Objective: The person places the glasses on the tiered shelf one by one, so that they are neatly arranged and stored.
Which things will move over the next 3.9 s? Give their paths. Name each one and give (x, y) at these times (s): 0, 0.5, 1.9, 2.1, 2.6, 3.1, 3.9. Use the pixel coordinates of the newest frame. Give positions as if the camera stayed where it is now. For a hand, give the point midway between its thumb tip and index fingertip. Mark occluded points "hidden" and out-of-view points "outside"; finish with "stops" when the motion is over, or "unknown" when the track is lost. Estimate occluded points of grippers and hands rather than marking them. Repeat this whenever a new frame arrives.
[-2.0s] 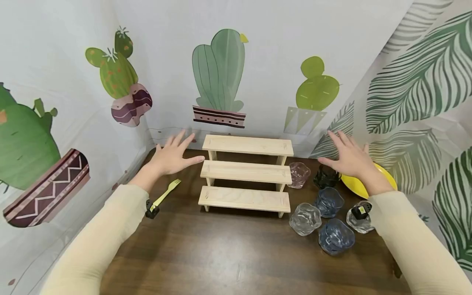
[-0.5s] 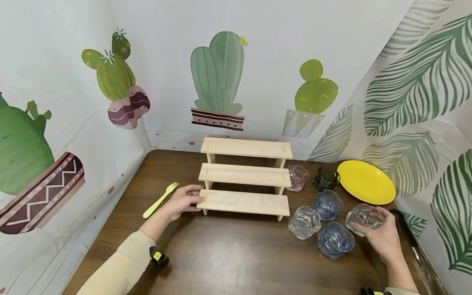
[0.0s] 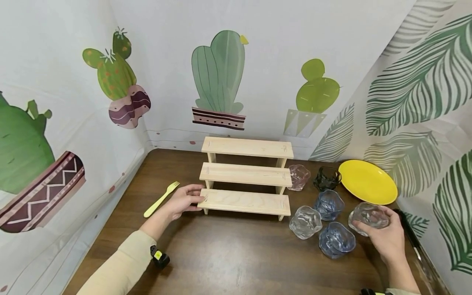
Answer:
clear glass: (368, 219) (373, 196) (257, 136) (243, 136) (230, 135) stops
right hand: (369, 215) (374, 191) (257, 133) (243, 132) (229, 133) (228, 130) (272, 127)

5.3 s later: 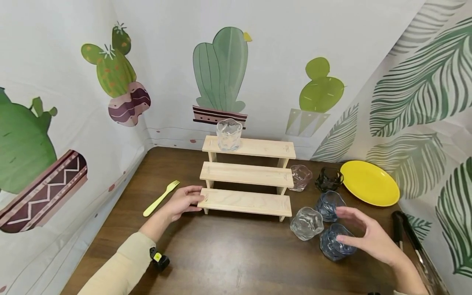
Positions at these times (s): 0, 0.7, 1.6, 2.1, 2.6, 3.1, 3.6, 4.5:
blue glass: (337, 243) (339, 243) (339, 243) (348, 240) (357, 226) (353, 197) (327, 159) (279, 138)
right hand: (339, 224) (337, 238) (337, 241) (345, 238) (355, 224) (351, 198) (327, 156) (281, 134)

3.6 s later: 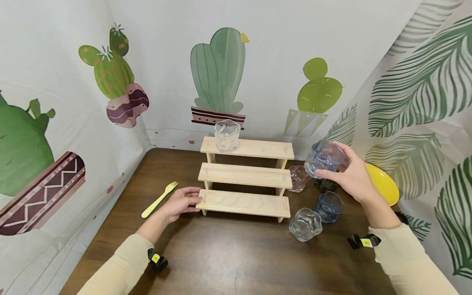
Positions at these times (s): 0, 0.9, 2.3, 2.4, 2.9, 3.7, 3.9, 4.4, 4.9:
blue glass: (324, 160) (277, 138) (272, 139) stops
right hand: (325, 156) (279, 134) (297, 147) (301, 153) (326, 183) (332, 202) (331, 202) (331, 205) (336, 200)

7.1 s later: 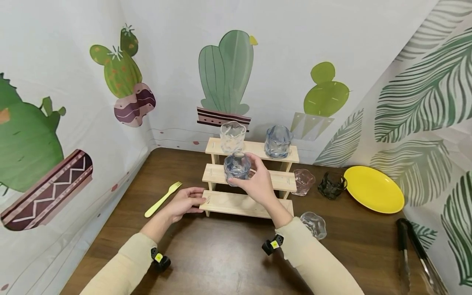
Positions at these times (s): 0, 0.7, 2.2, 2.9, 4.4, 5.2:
clear glass: (313, 225) (313, 225) (313, 225) (309, 228) (311, 196) (288, 178)
right hand: (238, 166) (231, 165) (300, 204) (308, 227) (315, 197) (291, 177)

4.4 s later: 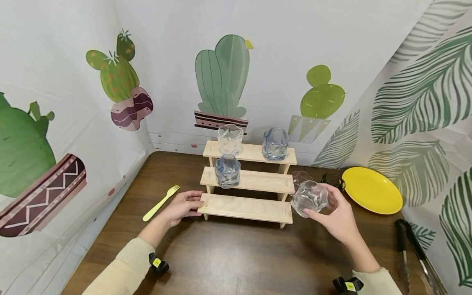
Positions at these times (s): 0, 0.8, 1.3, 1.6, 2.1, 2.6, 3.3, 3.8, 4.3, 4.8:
clear glass: (309, 198) (286, 180) (276, 177) stops
pink glass: (301, 178) (301, 178) (301, 178) (301, 178) (301, 178) (301, 178) (302, 183) (303, 183) (306, 186) (315, 191)
right hand: (313, 199) (289, 179) (279, 175) (279, 174) (293, 171) (307, 171) (303, 180) (301, 182) (304, 184) (313, 188)

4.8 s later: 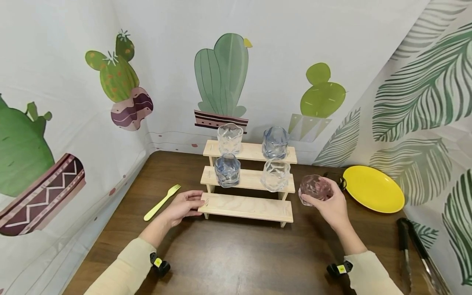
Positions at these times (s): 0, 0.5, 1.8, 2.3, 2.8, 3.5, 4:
pink glass: (315, 190) (305, 201) (228, 202) stops
right hand: (313, 187) (301, 199) (226, 203) (226, 202) (231, 200) (297, 192) (334, 182)

